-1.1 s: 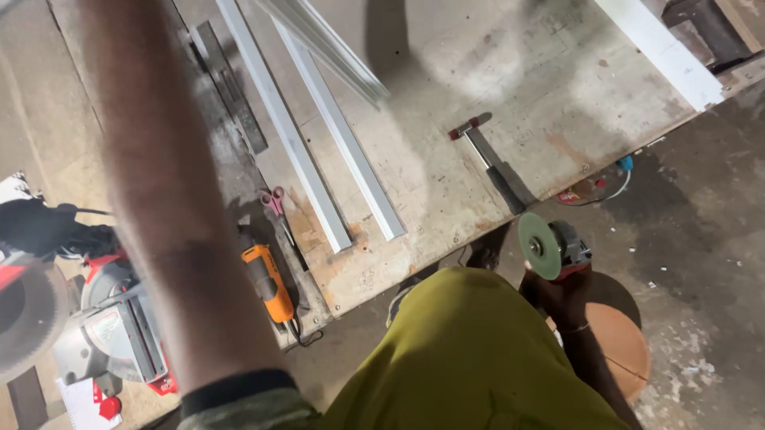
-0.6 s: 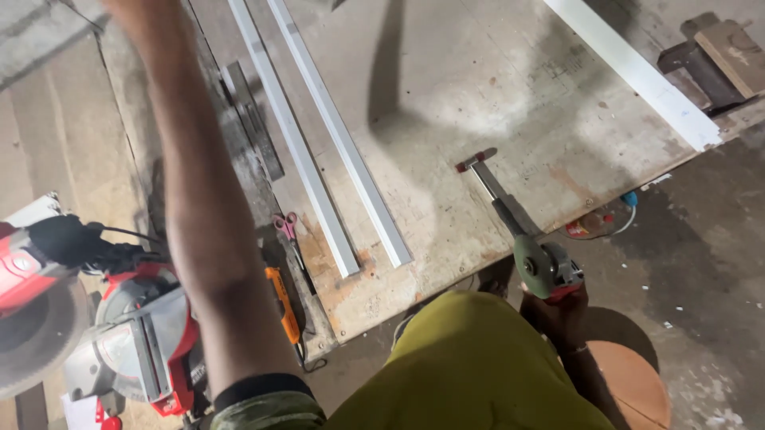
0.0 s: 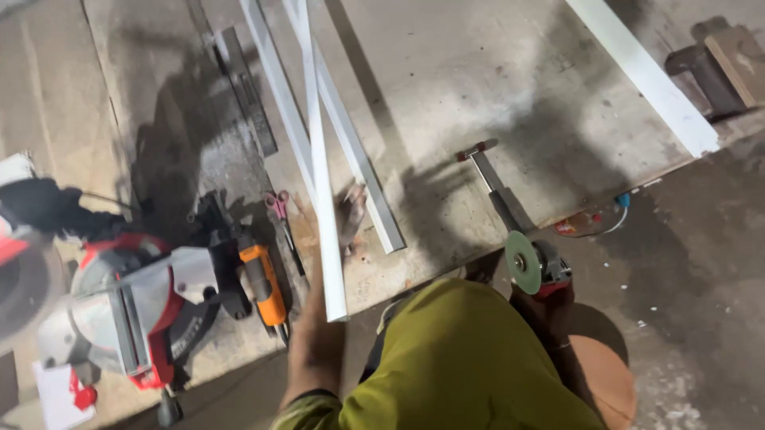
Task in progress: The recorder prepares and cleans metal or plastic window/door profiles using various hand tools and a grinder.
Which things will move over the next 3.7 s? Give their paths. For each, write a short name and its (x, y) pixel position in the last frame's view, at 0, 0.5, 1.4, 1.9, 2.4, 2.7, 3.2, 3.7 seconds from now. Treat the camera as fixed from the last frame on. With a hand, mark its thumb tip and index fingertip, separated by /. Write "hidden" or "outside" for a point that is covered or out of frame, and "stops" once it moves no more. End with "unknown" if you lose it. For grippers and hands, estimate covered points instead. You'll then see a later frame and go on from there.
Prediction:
angle grinder with green disc: (538, 266) (534, 275) (504, 281) (500, 278) (494, 272) (494, 272) (497, 281) (498, 279)
long white grooved profile: (318, 149) (362, 171) (412, 190) (425, 194) (428, 195) (430, 195) stops
left hand: (355, 201)/(354, 181) (385, 229)/(391, 236) (398, 169)/(427, 163) (411, 170)/(431, 172) (418, 173)/(435, 182) (417, 171)/(439, 180) (419, 169)/(442, 179) (424, 171)/(447, 183)
right hand: (541, 275)/(544, 254) (535, 288)/(536, 270) (478, 293)/(495, 259) (475, 291)/(493, 258) (471, 285)/(486, 259) (469, 281)/(485, 255) (479, 285)/(487, 270) (475, 285)/(487, 267)

